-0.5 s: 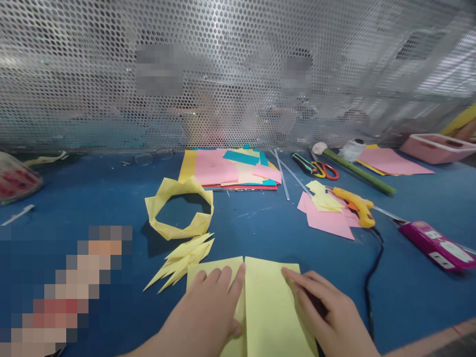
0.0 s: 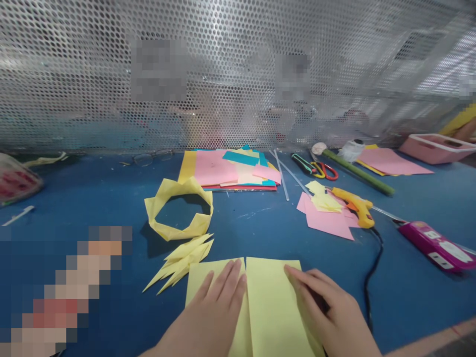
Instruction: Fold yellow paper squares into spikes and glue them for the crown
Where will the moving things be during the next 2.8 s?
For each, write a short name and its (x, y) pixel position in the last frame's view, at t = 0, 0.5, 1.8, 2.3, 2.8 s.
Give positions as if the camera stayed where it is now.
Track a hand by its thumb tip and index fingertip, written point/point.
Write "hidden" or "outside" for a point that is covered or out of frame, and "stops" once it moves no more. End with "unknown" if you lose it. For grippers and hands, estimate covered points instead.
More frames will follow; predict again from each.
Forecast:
yellow paper sheet: (238, 307) (222, 305) (226, 298) (228, 301) (229, 303)
yellow paper half-sheet: hidden (283, 308) (298, 305) (299, 303) (318, 288)
left hand: (220, 339)/(245, 281) (207, 327)/(253, 294) (236, 329)/(269, 302) (236, 336)/(280, 319) (250, 356)/(290, 345)
right hand: (295, 283)/(282, 271) (302, 285)/(288, 273) (311, 295)/(303, 286) (315, 306)/(308, 291) (333, 296)/(328, 281)

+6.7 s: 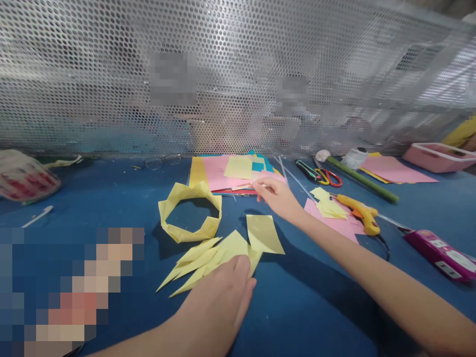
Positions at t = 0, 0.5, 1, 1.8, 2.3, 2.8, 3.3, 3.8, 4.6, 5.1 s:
yellow paper sheet: (237, 253) (256, 262) (265, 268) (262, 284) (262, 284) (260, 278) (267, 273) (260, 265) (253, 257) (250, 258)
right hand: (253, 182)/(252, 178) (262, 256)/(246, 236) (265, 255)/(252, 243) (260, 262)/(239, 258) (256, 262)/(243, 248) (262, 247)/(255, 258) (269, 237)/(267, 258) (265, 243)/(268, 269) (263, 249)/(264, 279) (261, 249)/(268, 277)

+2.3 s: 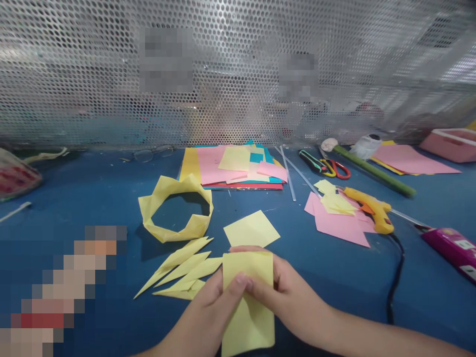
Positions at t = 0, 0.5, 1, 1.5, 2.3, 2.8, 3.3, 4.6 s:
yellow paper sheet: (248, 302) (246, 295) (255, 287) (248, 277) (240, 266) (237, 266) (241, 268) (252, 232)
right hand: (241, 274)/(230, 254) (249, 257)/(242, 266) (260, 243)/(257, 267) (253, 250)/(258, 281) (251, 258)/(253, 292) (250, 257)/(258, 290) (251, 253)/(257, 284) (280, 229)/(280, 241)

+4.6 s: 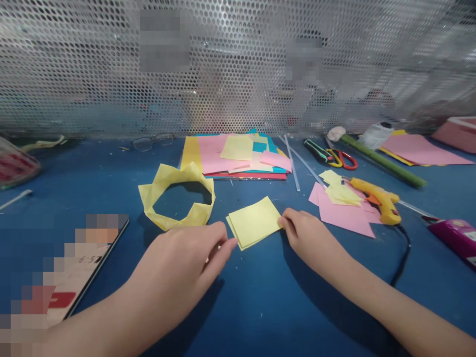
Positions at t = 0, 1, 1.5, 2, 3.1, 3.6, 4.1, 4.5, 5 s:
yellow paper sheet: (255, 221) (255, 221) (256, 227) (254, 226) (253, 245) (254, 249) (257, 259) (255, 250) (272, 262)
left hand: (233, 242)/(213, 263) (260, 300)/(256, 246) (256, 290)/(243, 266) (243, 259)/(239, 250) (232, 235)/(242, 228) (236, 246)/(250, 232) (242, 259)/(257, 241) (239, 241)/(252, 230) (247, 244)/(243, 238)
right hand: (284, 218)/(284, 230) (268, 235)/(266, 207) (289, 228)/(273, 199) (262, 235)/(264, 199) (257, 240)/(263, 240) (271, 239)/(263, 250) (279, 255)/(278, 260) (265, 261)/(255, 241) (278, 230)/(285, 232)

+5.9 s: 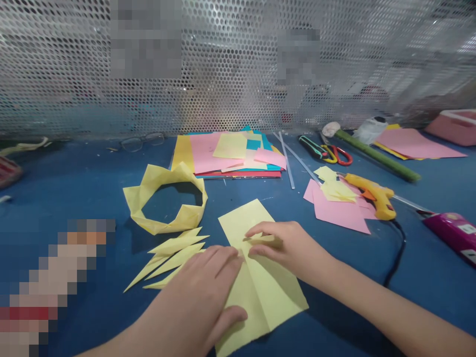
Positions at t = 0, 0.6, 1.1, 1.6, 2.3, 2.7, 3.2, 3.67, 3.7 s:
yellow paper sheet: (251, 296) (254, 286) (253, 284) (253, 283) (247, 271) (233, 277) stops
left hand: (238, 303)/(244, 268) (237, 272)/(244, 253) unknown
right hand: (250, 249)/(247, 242) (260, 243)/(257, 244) (263, 242)/(258, 243) (264, 245)/(263, 237) (270, 245)/(257, 223) (271, 243)/(263, 222) (275, 258)/(263, 210) (278, 261)/(267, 208) (279, 262)/(267, 208)

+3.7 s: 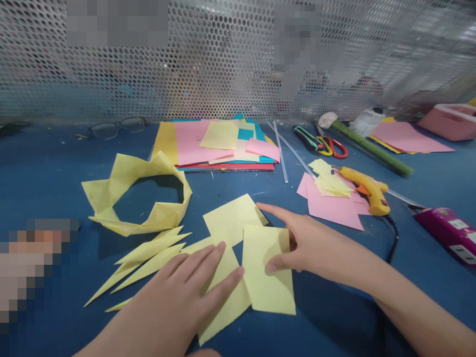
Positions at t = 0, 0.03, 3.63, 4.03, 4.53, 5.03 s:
yellow paper sheet: (214, 286) (214, 286) (208, 287) (209, 291) (211, 294) (212, 296)
small yellow paper rectangle: (268, 270) (268, 270) (238, 252) stops
left hand: (226, 351)/(244, 272) (225, 351)/(244, 272) (247, 339)/(253, 288) (237, 333)/(240, 277) (244, 334)/(237, 279) (245, 336)/(237, 282)
right hand: (266, 266)/(256, 205) (267, 267)/(256, 205) (237, 252)/(233, 245) (237, 247)/(230, 234) (239, 247)/(233, 230) (249, 252)/(236, 230)

